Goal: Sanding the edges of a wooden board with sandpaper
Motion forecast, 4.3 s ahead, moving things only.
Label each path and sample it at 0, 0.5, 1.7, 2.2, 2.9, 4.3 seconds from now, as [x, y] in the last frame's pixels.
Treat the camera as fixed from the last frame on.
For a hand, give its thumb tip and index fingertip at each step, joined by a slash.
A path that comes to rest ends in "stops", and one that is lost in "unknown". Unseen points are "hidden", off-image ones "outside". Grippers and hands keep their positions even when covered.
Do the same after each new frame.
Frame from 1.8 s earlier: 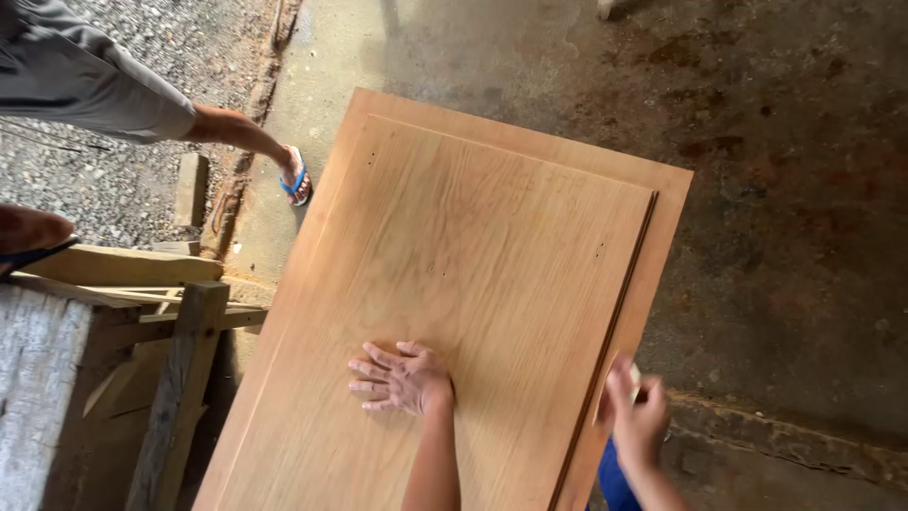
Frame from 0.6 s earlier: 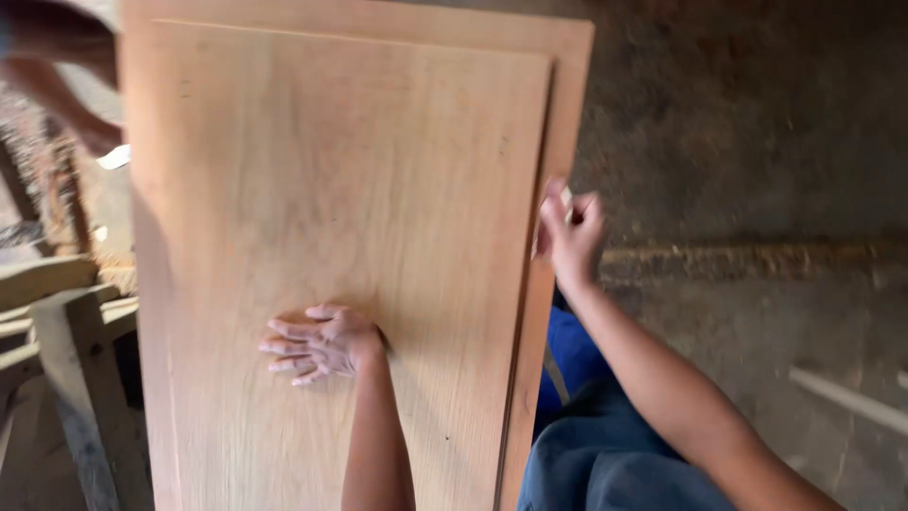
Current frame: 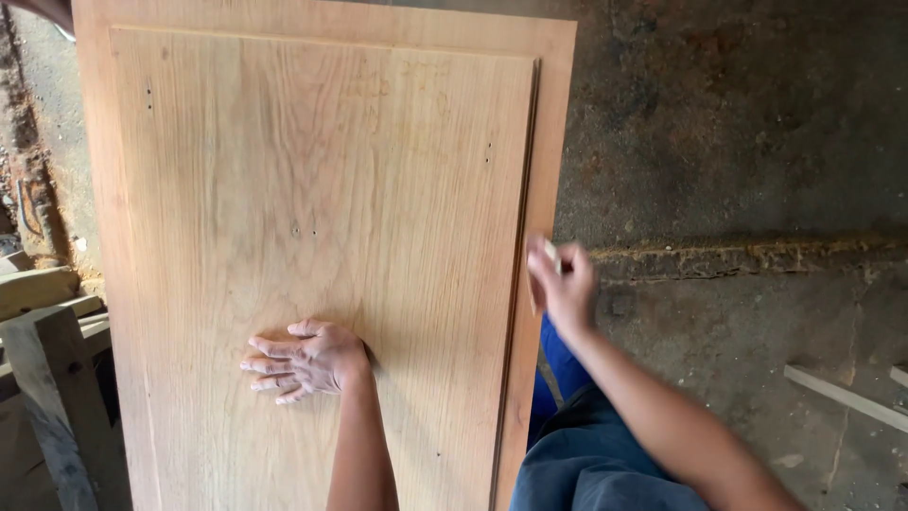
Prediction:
folded piece of sandpaper: [541, 271] [542, 201] [537, 187] [546, 170] [542, 153] [553, 110]
right hand: [527, 257]/[547, 261] [535, 182]/[550, 189] [536, 166]/[553, 181] [542, 147]/[567, 164] [539, 127]/[558, 149] [546, 87]/[569, 94]

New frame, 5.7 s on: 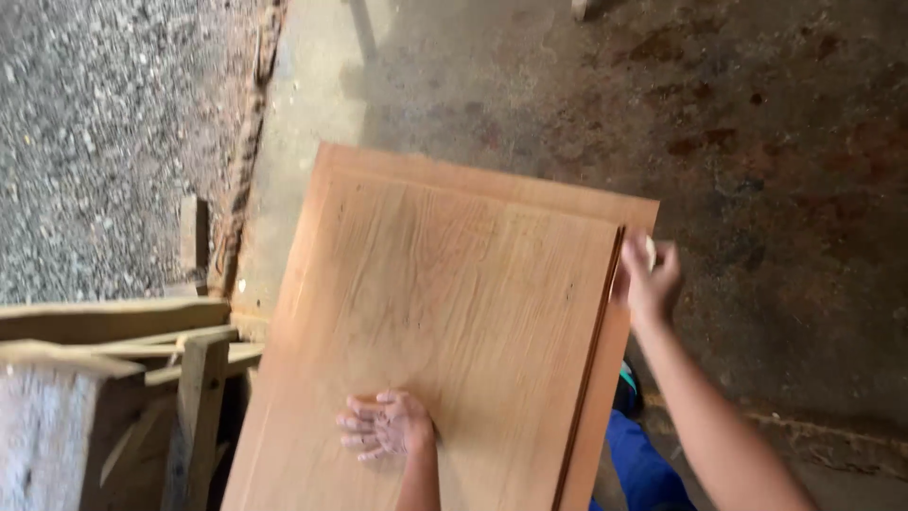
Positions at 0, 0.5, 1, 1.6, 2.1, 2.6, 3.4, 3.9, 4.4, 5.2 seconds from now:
folded piece of sandpaper: [631, 264] [620, 287] [624, 293] [636, 211] [622, 278] [632, 248] [648, 218] [641, 235] [631, 282] [624, 281]
left hand: [382, 400]/[348, 401] [375, 373]/[344, 391] stops
right hand: [627, 246]/[644, 252] [617, 268]/[633, 282] [622, 277]/[638, 289] [634, 193]/[652, 207] [619, 263]/[637, 276] [635, 227]/[653, 243] [645, 198]/[663, 210] [642, 214]/[655, 229] [627, 268]/[643, 279] [618, 262]/[640, 268]

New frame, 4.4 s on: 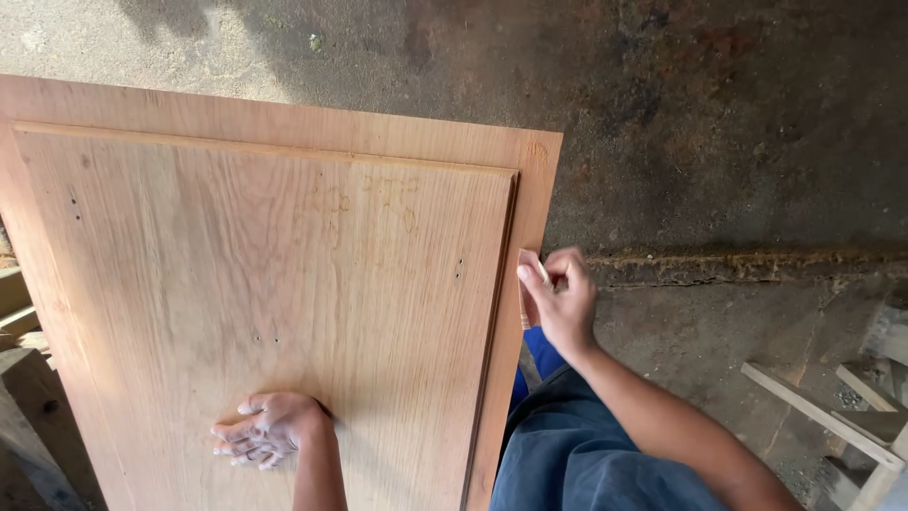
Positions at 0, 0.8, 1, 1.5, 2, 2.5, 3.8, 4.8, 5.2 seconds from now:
folded piece of sandpaper: [531, 285] [522, 280] [548, 257] [497, 420] [509, 378] [512, 341] [502, 323] [503, 333] [506, 318]
right hand: [526, 267]/[545, 279] [514, 253]/[541, 261] [535, 239]/[558, 236] [489, 400]/[516, 411] [502, 354]/[525, 365] [507, 318]/[527, 332] [501, 299]/[520, 314] [499, 310]/[520, 321] [503, 296]/[525, 310]

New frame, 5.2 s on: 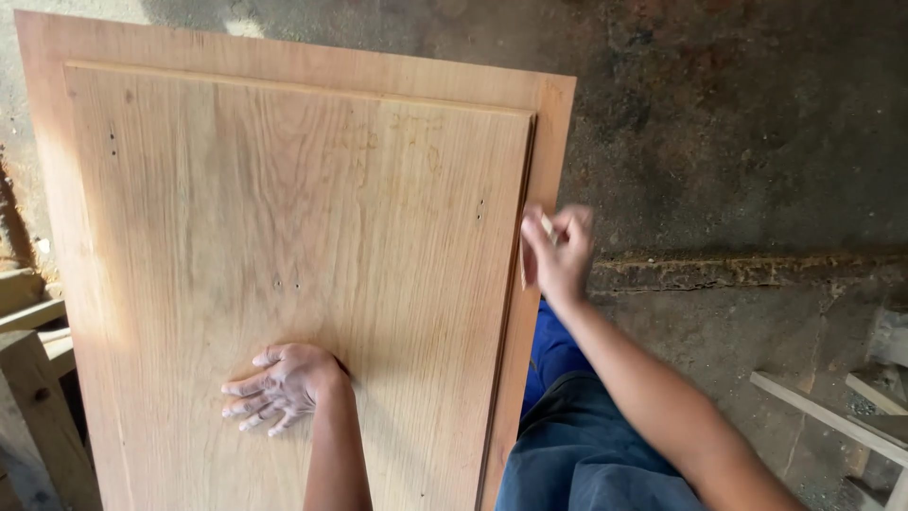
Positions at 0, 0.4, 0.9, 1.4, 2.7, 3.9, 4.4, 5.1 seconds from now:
folded piece of sandpaper: [533, 244] [537, 246] [552, 180] [558, 131] hidden outside outside outside
left hand: [258, 365]/[223, 394] [256, 367]/[223, 395] [256, 365]/[223, 394] [258, 364]/[232, 388] [253, 361]/[222, 394] [315, 486]/[274, 483] [308, 495]/[270, 490] [306, 506]/[264, 504]
right hand: [531, 221]/[552, 235] [532, 221]/[554, 233] [549, 151]/[572, 161] [550, 105]/[575, 116] unknown

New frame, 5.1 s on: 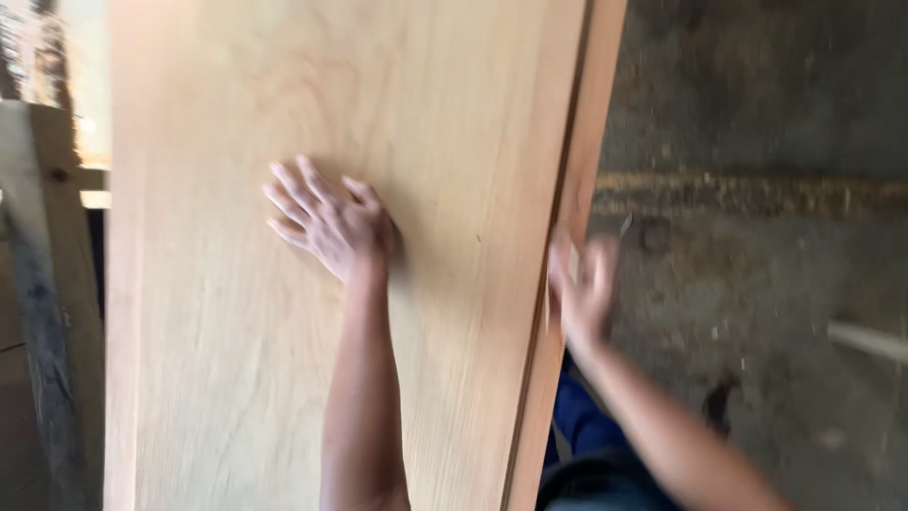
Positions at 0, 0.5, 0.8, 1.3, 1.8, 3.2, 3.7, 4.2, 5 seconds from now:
folded piece of sandpaper: [562, 277] [551, 329] [574, 218] [563, 290] [554, 335] [566, 269] [579, 220] [580, 184] [591, 215]
right hand: [562, 247]/[581, 266] [551, 290]/[572, 303] [568, 198]/[591, 212] [557, 255]/[573, 269] [556, 291]/[574, 307] [559, 250]/[584, 263] [566, 207]/[597, 221] [574, 177]/[593, 188] [587, 202]/[609, 217]

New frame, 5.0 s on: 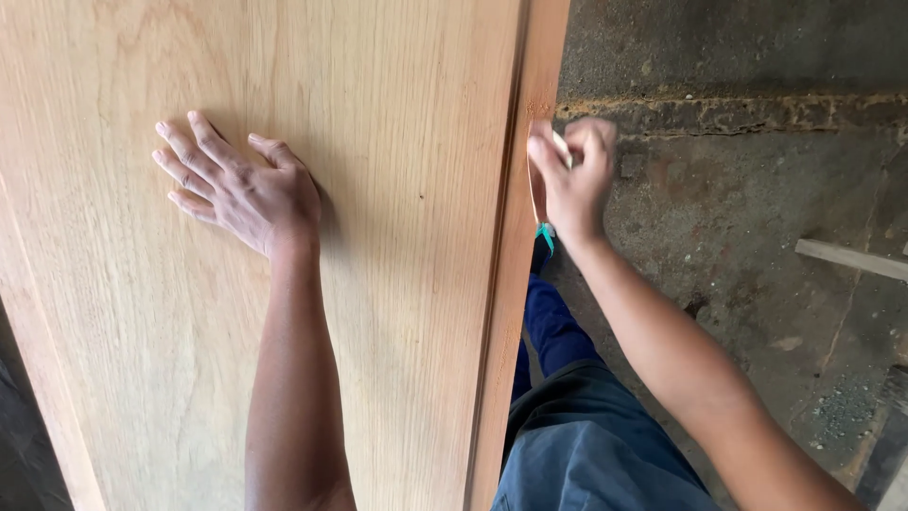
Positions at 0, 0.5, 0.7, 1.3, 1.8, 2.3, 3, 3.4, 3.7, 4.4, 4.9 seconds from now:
folded piece of sandpaper: [543, 168] [530, 155] [521, 262] [543, 13] outside [541, 77] outside outside outside outside outside
left hand: [249, 142]/[187, 113] [248, 144]/[185, 114] [257, 140]/[192, 114] [252, 134]/[186, 103] [250, 127]/[183, 92] [255, 124]/[183, 87] [243, 105]/[176, 71] [239, 87]/[175, 62] [236, 71]/[168, 50] outside outside
right hand: [538, 151]/[563, 168] [521, 136]/[550, 150] [512, 229]/[539, 245] outside/[568, 23] outside [535, 32]/[570, 54] outside outside outside outside outside

